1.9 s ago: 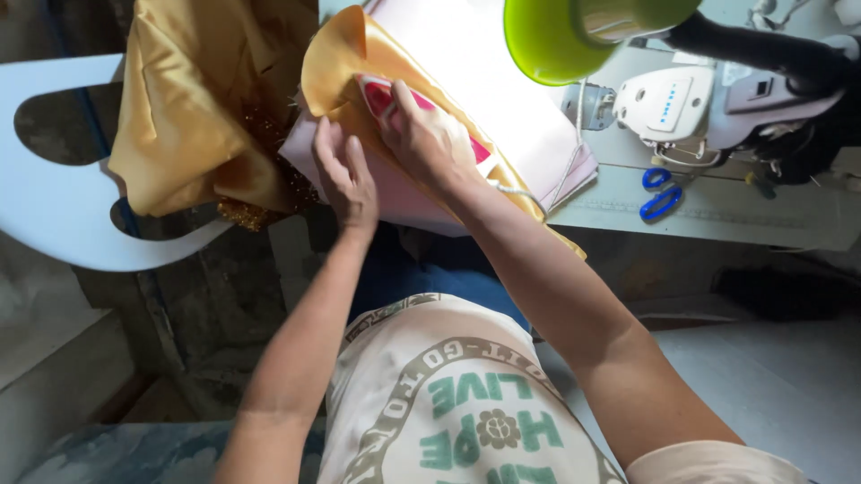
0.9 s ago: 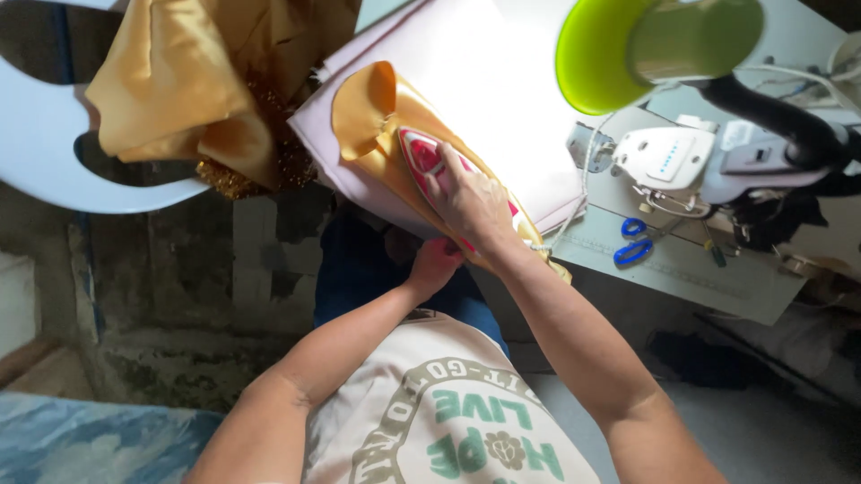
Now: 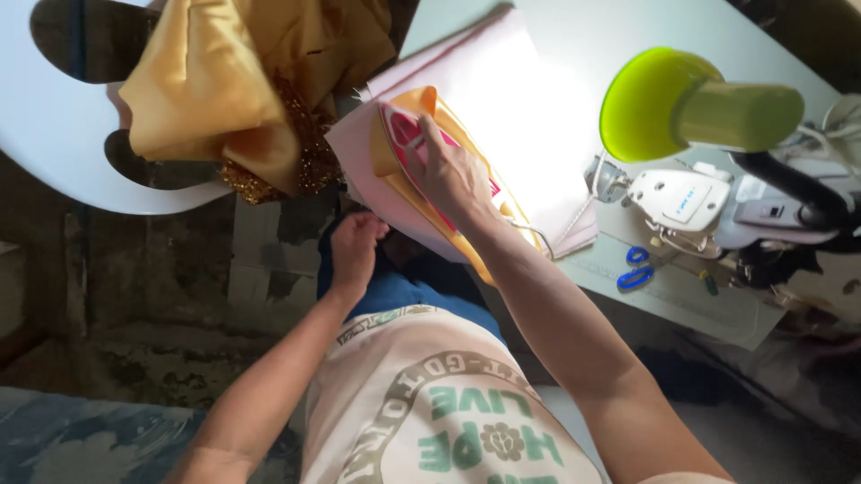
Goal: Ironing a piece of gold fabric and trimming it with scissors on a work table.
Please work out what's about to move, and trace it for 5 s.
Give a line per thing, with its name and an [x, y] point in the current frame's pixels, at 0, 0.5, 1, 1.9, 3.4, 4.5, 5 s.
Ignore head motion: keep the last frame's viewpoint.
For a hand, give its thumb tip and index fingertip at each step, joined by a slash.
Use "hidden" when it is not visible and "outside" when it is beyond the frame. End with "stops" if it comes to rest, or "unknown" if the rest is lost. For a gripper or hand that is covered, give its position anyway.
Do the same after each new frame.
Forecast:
pink and white iron: [433, 161] [508, 234] [528, 248] [515, 236] [555, 241] [531, 135] [542, 213]
gold satin sleeve piece: [444, 141] [462, 175] [449, 180] [430, 114] [459, 51] [452, 44] [452, 44]
left hand: [374, 222]/[379, 221] [379, 119]/[386, 119] [409, 162]/[379, 154] [417, 57]/[365, 42] [493, 160]/[509, 119] [451, 92]/[490, 41] [480, 99]/[494, 39]
right hand: [407, 150]/[420, 121] [476, 234]/[487, 203] [488, 243]/[502, 214] [499, 232]/[514, 204] [546, 242]/[555, 222] [502, 126]/[519, 113] [517, 203]/[537, 182]

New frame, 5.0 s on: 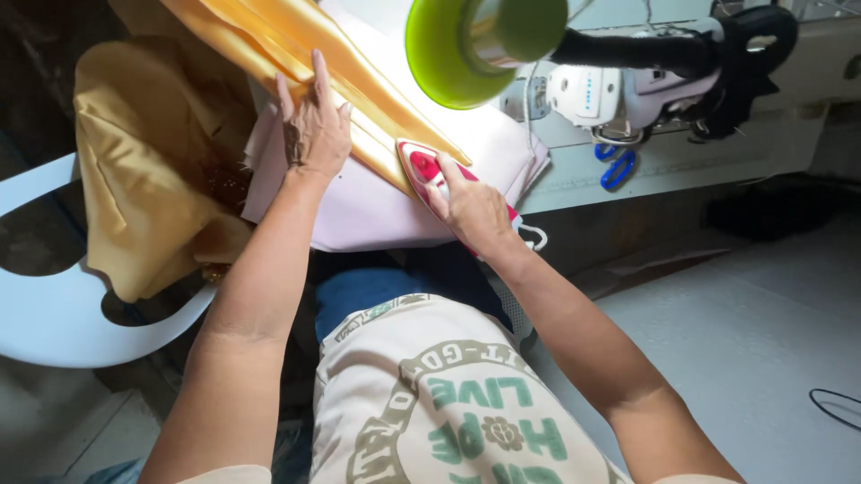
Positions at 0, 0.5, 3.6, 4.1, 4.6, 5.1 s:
pink and white iron: [451, 188] [524, 225] [516, 183] stops
blue-handled scissors: [618, 163] [618, 163] [618, 163] [618, 163] [618, 163] [608, 143]
gold satin sleeve piece: [316, 67] [309, 67] outside hidden hidden hidden
gold satin sleeve piece: hidden hidden hidden hidden [290, 124] [369, 151]
left hand: [350, 104]/[315, 52] [364, 118]/[288, 135] [262, 267]/[198, 256] unknown
right hand: [428, 189]/[440, 155] [519, 210]/[524, 182] unknown

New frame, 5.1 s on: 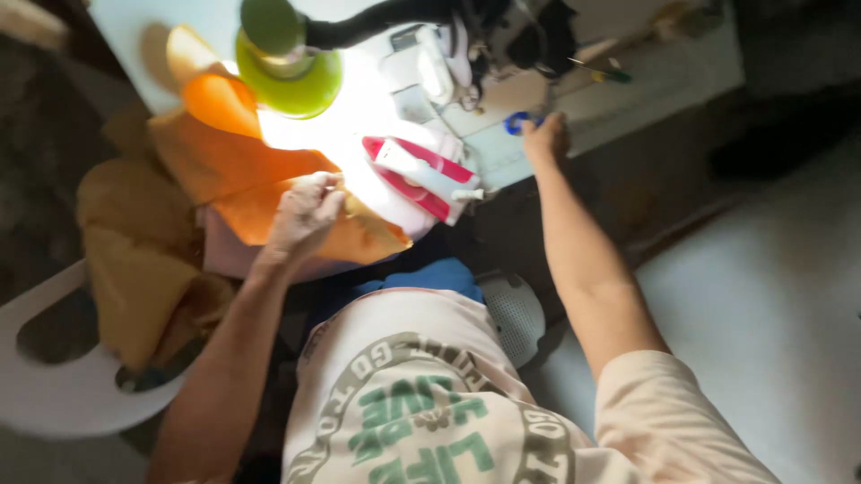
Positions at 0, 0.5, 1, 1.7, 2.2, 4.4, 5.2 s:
blue-handled scissors: [527, 121] [545, 125] [474, 273] [377, 264] [376, 259] [533, 105] [531, 118]
gold satin sleeve piece: [262, 181] [264, 186] [270, 174] [256, 185] [268, 178] [224, 160] [277, 200]
left hand: [336, 193]/[343, 180] [336, 212]/[334, 204] [314, 221]/[324, 205] [308, 235]/[304, 216] [316, 240]/[301, 201] [216, 228]/[220, 229] unknown
right hand: [530, 122]/[547, 120] [539, 136]/[546, 140] [472, 309]/[467, 284] [375, 281]/[384, 278] [378, 275]/[385, 273] [529, 119]/[541, 116] [398, 223]/[393, 220]

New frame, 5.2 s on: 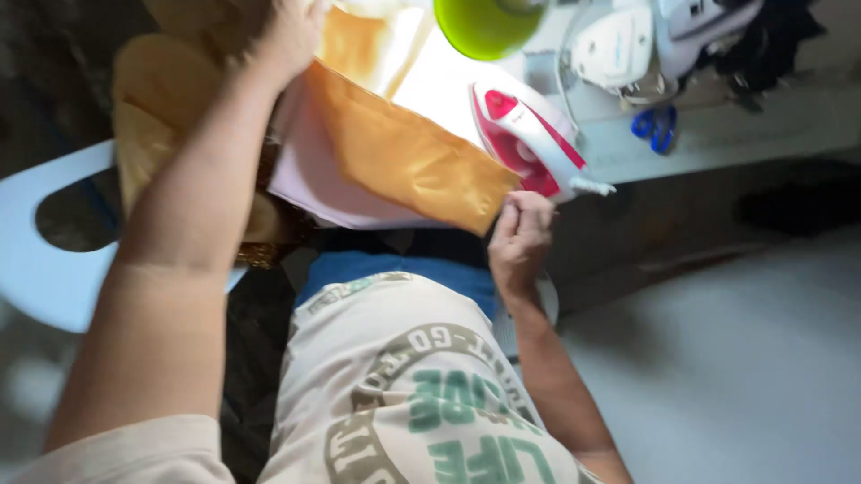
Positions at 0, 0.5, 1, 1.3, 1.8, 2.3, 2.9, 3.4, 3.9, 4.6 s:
gold satin sleeve piece: [390, 141] [326, 158] [306, 158] [299, 166] [318, 131] [315, 118] [301, 108] [295, 104] [294, 109] [294, 111]
right hand: [515, 203]/[509, 198] [450, 198]/[460, 201] [484, 223]/[481, 215] [476, 214]/[462, 223] [489, 193]/[484, 179] [464, 174]/[465, 190] [455, 164]/[454, 180] [440, 170]/[440, 169] [432, 187]/[434, 181] [439, 174]/[442, 177]

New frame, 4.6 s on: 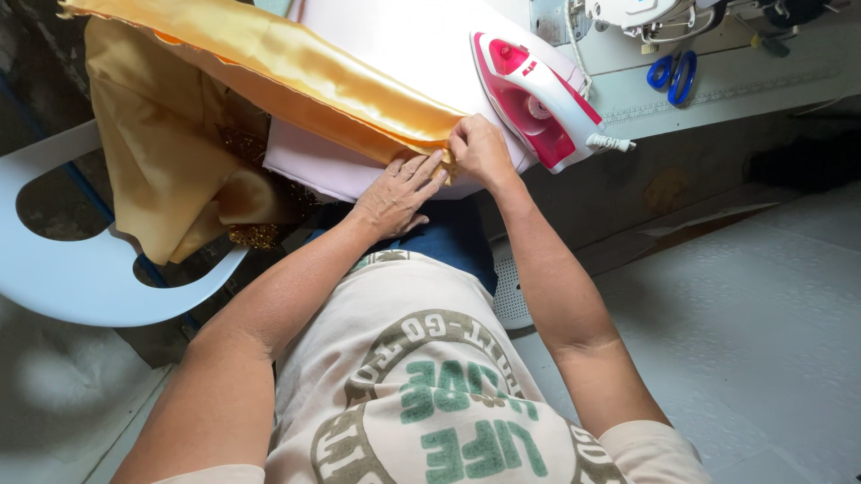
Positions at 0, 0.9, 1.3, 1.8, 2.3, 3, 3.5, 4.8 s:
pink and white iron: [537, 102] [537, 102] [537, 102] [531, 109] [523, 192] [501, 170] [478, 154] [441, 136]
gold satin sleeve piece: [289, 78] [304, 76] [322, 75] [361, 100] [361, 100] [361, 100] [361, 100] [318, 73]
left hand: [423, 219]/[446, 174] [429, 193]/[426, 143] [447, 203]/[441, 144] [457, 205]/[449, 139] [457, 201]/[449, 142] [444, 186]/[427, 136] [411, 165]/[388, 119] [353, 93]/[345, 92]
right hand: [449, 139]/[452, 142] [457, 169]/[449, 145] [463, 175]/[461, 148] [526, 105]/[532, 59] [517, 193]/[512, 159] [486, 181]/[482, 149] [457, 170]/[453, 133] [420, 152]/[418, 112]

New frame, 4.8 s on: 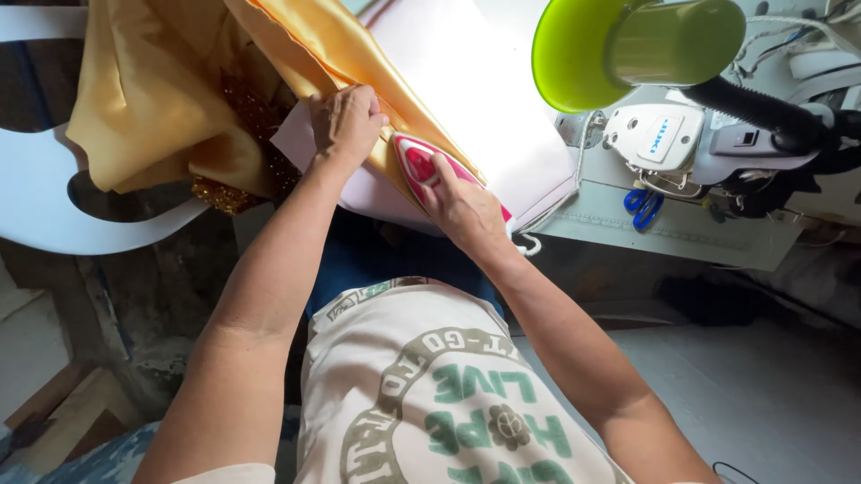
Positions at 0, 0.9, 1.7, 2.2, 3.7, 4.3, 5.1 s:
pink and white iron: [447, 181] [440, 173] [451, 184] [471, 204] [472, 208] [511, 244] [483, 207]
gold satin sleeve piece: [352, 74] [350, 71] [346, 80] [355, 82] [358, 92] [398, 109] [393, 99]
left hand: [382, 110]/[375, 106] [368, 103]/[369, 104] [373, 110]/[370, 106] [439, 119]/[432, 122] [397, 122]/[427, 109] [475, 157]/[490, 151] [415, 178]/[421, 130]
right hand: [427, 191]/[438, 156] [414, 169]/[426, 142] [429, 191]/[444, 158] [445, 204]/[461, 175] [445, 211]/[455, 181] [492, 242]/[506, 213] [460, 206]/[477, 175]

